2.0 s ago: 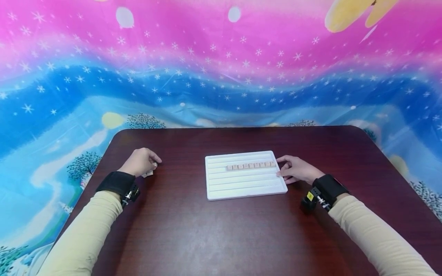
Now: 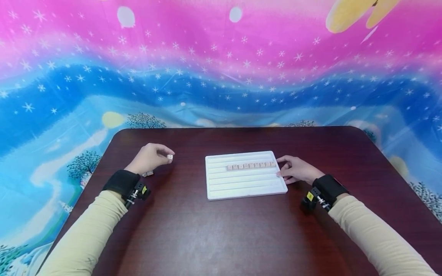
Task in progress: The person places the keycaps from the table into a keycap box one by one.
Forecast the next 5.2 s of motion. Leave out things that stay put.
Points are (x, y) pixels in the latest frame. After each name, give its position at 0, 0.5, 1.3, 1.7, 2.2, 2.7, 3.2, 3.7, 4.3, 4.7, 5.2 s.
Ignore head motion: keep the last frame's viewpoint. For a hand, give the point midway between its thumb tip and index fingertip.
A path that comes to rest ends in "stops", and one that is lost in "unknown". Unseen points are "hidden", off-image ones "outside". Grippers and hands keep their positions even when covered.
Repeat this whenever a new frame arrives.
small beige keycap: (170, 157) (184, 156) (208, 161) (217, 162) (222, 166) stops
left hand: (174, 157) (187, 158) (212, 162) (221, 164) (225, 169) (227, 170) (228, 171) (228, 170) (227, 167) (220, 160) (201, 155)

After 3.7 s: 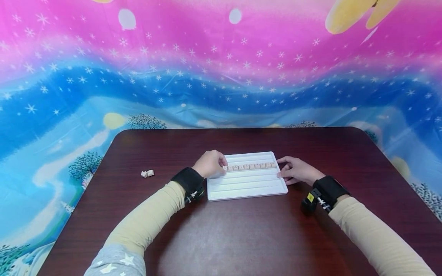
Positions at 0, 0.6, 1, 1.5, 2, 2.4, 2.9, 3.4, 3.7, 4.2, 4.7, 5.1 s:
small beige keycap: (151, 173) (151, 173) (151, 173) hidden hidden hidden hidden (151, 172) (155, 170) (157, 167) (163, 165) (167, 162)
left hand: (228, 171) (228, 168) (220, 161) (201, 156) (178, 162) (161, 167) (155, 170) (155, 172) (157, 171) (158, 167) (165, 165) (171, 163)

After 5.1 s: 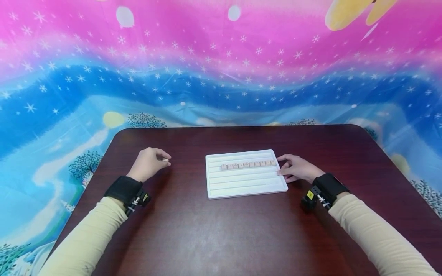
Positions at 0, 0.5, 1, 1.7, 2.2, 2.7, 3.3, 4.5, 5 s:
small beige keycap: (167, 161) (181, 160) (194, 161) (212, 162) (217, 167) stops
left hand: (171, 162) (185, 161) (199, 161) (216, 163) (219, 169) (221, 170) (222, 169) (199, 156) (158, 162)

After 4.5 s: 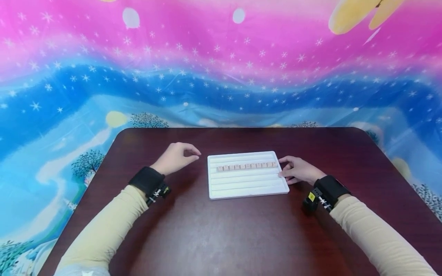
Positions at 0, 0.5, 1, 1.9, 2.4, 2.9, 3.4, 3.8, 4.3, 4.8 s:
small beige keycap: (143, 175) (143, 175) (146, 173) (153, 169) (166, 164) (179, 162) (205, 161) (213, 166) stops
left hand: (201, 157) (160, 162) (148, 173) (157, 171) (170, 164) (184, 162) (208, 162) (217, 168) (219, 171) (219, 171)

